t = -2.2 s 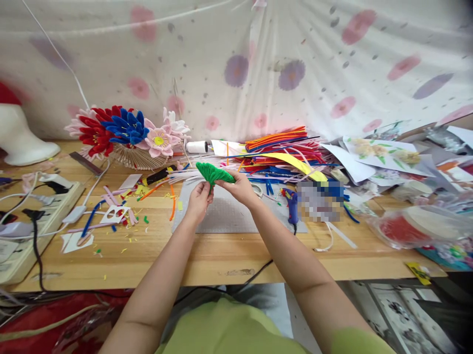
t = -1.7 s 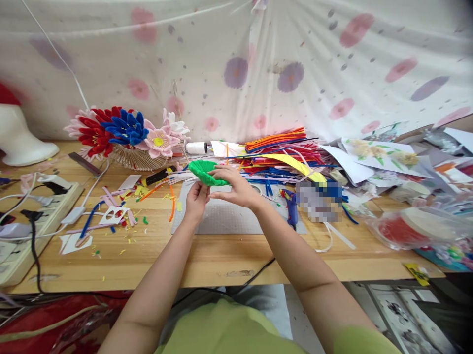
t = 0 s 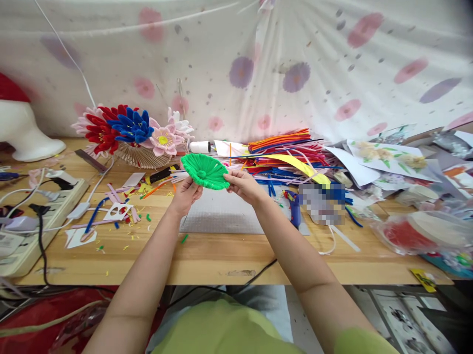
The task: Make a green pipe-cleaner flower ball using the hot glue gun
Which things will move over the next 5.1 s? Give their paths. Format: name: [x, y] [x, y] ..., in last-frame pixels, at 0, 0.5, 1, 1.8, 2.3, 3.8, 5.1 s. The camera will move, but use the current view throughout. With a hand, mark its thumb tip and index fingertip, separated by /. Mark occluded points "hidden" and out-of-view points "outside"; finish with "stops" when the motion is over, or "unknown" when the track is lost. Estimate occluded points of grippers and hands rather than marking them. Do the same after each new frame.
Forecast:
green pipe-cleaner flower: [205, 171] [211, 175] [211, 171] [216, 169] [216, 168] [220, 164] [218, 169]
left hand: [201, 181]/[199, 188] [202, 153]/[202, 164] [208, 157]/[205, 163] [203, 160]/[198, 171] [205, 162]/[204, 174] [218, 172]/[216, 178] [213, 180]/[210, 178]
right hand: [224, 176]/[228, 182] [224, 174]/[229, 178] [223, 164]/[220, 167] [223, 156]/[220, 163] [225, 156]/[223, 161] [230, 161]/[229, 165] [228, 166]/[226, 157]

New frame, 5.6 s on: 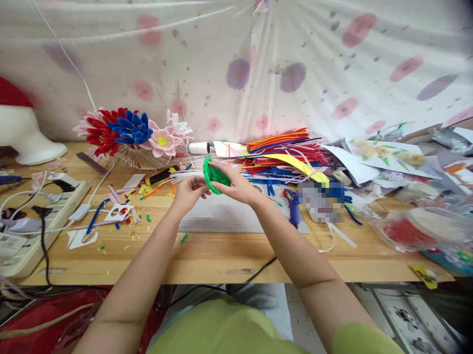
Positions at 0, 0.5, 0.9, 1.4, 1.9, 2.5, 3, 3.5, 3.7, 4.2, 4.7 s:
green pipe-cleaner flower: [214, 176] [213, 177] [205, 174] [183, 165] [194, 179] [200, 187] [200, 193] [205, 202] [205, 200] [207, 200] [211, 198]
blue hot glue gun: [293, 206] [293, 206] [293, 206] [293, 206] [293, 192] [233, 173] [222, 175] [226, 195] [221, 198] [220, 197] [230, 195]
left hand: [214, 186]/[204, 181] [211, 189]/[202, 178] [198, 183]/[182, 176] [185, 179]/[172, 173] [183, 186]/[178, 180] [182, 182]/[193, 179] [196, 187]/[194, 183] [196, 195]/[196, 197] [195, 194]/[194, 197] [194, 191]/[194, 197] [201, 190]/[200, 195]
right hand: [211, 185]/[206, 164] [212, 182]/[206, 166] [223, 182]/[220, 164] [290, 217]/[302, 223] [281, 196]/[282, 196] [220, 179]/[221, 175] [212, 183]/[217, 178] [236, 192]/[239, 196] [228, 202]/[230, 198] [223, 202]/[223, 196] [229, 200]/[230, 196]

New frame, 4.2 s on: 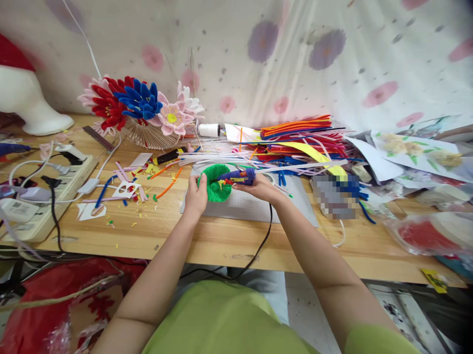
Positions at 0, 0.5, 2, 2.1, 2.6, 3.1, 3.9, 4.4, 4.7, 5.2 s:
green pipe-cleaner flower: [217, 183] [221, 182] [219, 199] [219, 199] [219, 199] [219, 199] [211, 189] [213, 189] [213, 192] [213, 193]
blue hot glue gun: [240, 178] [249, 177] [260, 181] [260, 182] [248, 183] [236, 190] [234, 188] stops
left hand: [203, 173]/[202, 180] [210, 173]/[208, 178] [284, 171]/[281, 172] [281, 172]/[279, 173] [267, 172]/[265, 173] [212, 166]/[209, 162] [203, 184]/[202, 185] stops
right hand: [233, 187]/[233, 181] [239, 186]/[239, 182] [243, 192]/[245, 188] [244, 192]/[244, 187] [236, 193]/[234, 187] [231, 197]/[232, 193] [229, 194]/[231, 191] [228, 193]/[228, 189] [229, 195]/[230, 192] [232, 193]/[233, 190]

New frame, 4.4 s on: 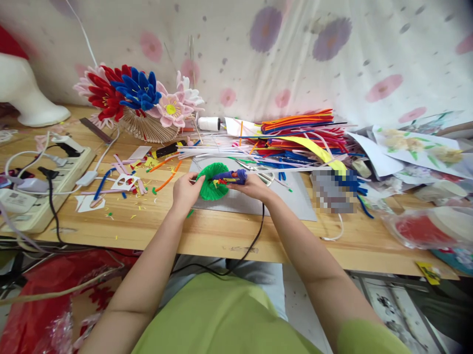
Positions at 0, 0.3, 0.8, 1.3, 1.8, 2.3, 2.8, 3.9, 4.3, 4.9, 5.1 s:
green pipe-cleaner flower: [212, 182] [213, 185] [213, 186] [211, 183] [220, 180] [217, 182] [213, 181] [200, 176] stops
blue hot glue gun: [233, 178] [232, 178] [235, 177] [235, 179] [238, 182] [238, 183] [233, 183] [224, 183] stops
left hand: [204, 177]/[203, 178] [205, 178]/[203, 179] [206, 179]/[203, 179] [200, 180]/[201, 172] [219, 192]/[213, 165] [211, 189]/[206, 166] [208, 187]/[201, 166] [196, 183]/[185, 170] [196, 183]/[185, 171] stops
right hand: [228, 186]/[228, 183] [228, 188]/[230, 186] [231, 187]/[233, 184] [230, 188]/[230, 184] [232, 190]/[232, 185] [229, 190]/[230, 188] [225, 190]/[227, 188] [216, 189]/[220, 186] [215, 191]/[221, 188] [217, 190]/[223, 187] [218, 189]/[224, 186]

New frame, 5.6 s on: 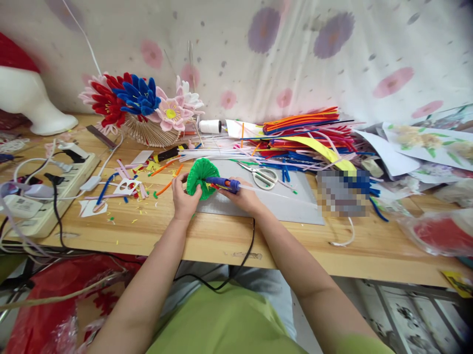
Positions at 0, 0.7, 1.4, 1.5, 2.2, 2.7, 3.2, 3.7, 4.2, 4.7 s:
green pipe-cleaner flower: [201, 179] [202, 178] [197, 175] [200, 175] [204, 178] [202, 181] [206, 177] [207, 175] [207, 169] [206, 170]
blue hot glue gun: [225, 185] [256, 175] [317, 174] [317, 176] [312, 194] stops
left hand: [198, 186]/[189, 175] [198, 184]/[187, 175] [195, 182]/[182, 174] [196, 182]/[184, 174] [201, 184]/[188, 175] [202, 183]/[192, 178] [207, 183]/[200, 175] [208, 178]/[201, 173] [208, 173]/[203, 168] [210, 171]/[202, 166]
right hand: [219, 190]/[224, 187] [244, 177]/[243, 182] [300, 171]/[300, 176] unknown

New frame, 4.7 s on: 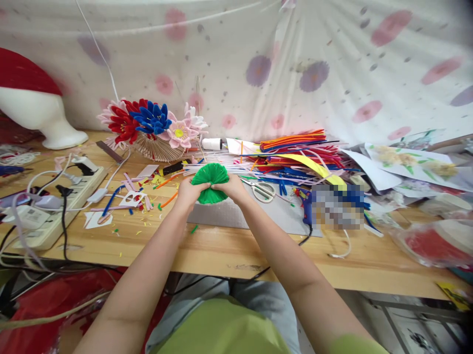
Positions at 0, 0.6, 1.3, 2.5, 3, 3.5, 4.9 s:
green pipe-cleaner flower: [211, 183] [214, 185] [236, 177] [247, 185] [240, 186] [224, 190] [217, 187]
left hand: [215, 183]/[207, 180] [218, 185]/[209, 181] [220, 184]/[221, 166] [235, 190]/[235, 187] [232, 191]/[229, 191] [209, 194]/[208, 198] [217, 184]/[206, 175]
right hand: [211, 187]/[213, 181] [214, 188]/[215, 181] [232, 181]/[229, 173] unknown

